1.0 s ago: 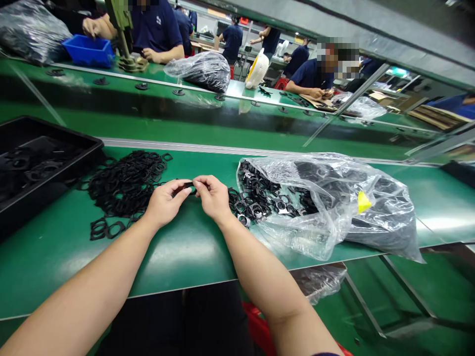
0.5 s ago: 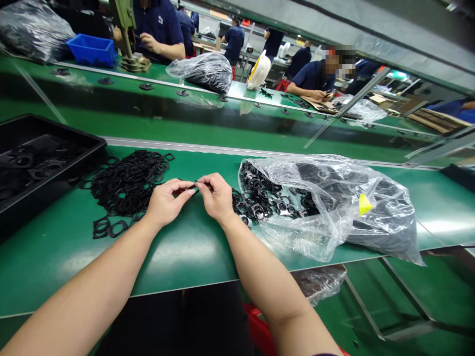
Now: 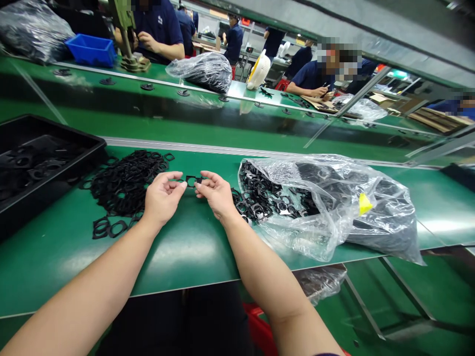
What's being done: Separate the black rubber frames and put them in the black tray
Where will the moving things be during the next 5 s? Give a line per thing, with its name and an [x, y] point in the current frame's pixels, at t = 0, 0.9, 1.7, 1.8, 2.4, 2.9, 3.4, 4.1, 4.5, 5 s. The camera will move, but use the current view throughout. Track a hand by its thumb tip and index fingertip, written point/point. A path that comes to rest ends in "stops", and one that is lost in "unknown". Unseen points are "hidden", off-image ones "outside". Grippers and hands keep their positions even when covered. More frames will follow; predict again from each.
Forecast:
black rubber frame: [191, 181] [190, 193] hidden hidden hidden hidden hidden hidden hidden hidden
black rubber frame: hidden hidden [178, 184] [178, 184] [178, 184] [168, 176] [182, 183] [182, 184] [184, 186] [186, 185]
black ring frame: hidden hidden [199, 183] [200, 187] [191, 191] [184, 193] [196, 185] [192, 187] stops
left hand: [187, 185]/[185, 176] [192, 190]/[187, 191] unknown
right hand: [193, 184]/[199, 175] [193, 190]/[198, 192] [198, 189]/[197, 182] [197, 191]/[197, 182] [180, 199]/[184, 173] [184, 199]/[183, 198] [195, 183]/[196, 181] [194, 185]/[196, 180] stops

